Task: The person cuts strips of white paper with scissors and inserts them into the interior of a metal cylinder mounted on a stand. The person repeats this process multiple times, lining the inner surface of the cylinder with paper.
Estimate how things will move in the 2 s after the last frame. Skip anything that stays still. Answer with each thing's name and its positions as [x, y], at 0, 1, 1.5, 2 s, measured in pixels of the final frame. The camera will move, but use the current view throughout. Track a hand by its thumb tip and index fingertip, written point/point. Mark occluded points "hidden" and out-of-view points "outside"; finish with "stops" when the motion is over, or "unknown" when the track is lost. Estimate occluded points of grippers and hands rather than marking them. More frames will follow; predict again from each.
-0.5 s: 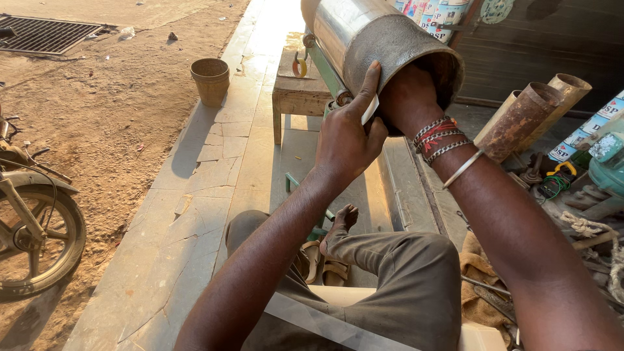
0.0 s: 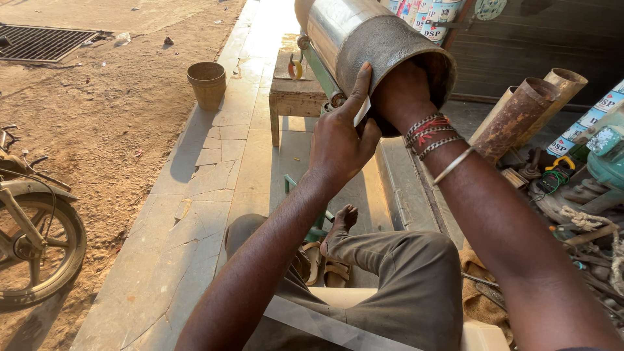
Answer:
right hand: [370, 94]/[377, 80] [371, 103]/[381, 92] [399, 149]/[380, 110] [399, 144]/[378, 102]

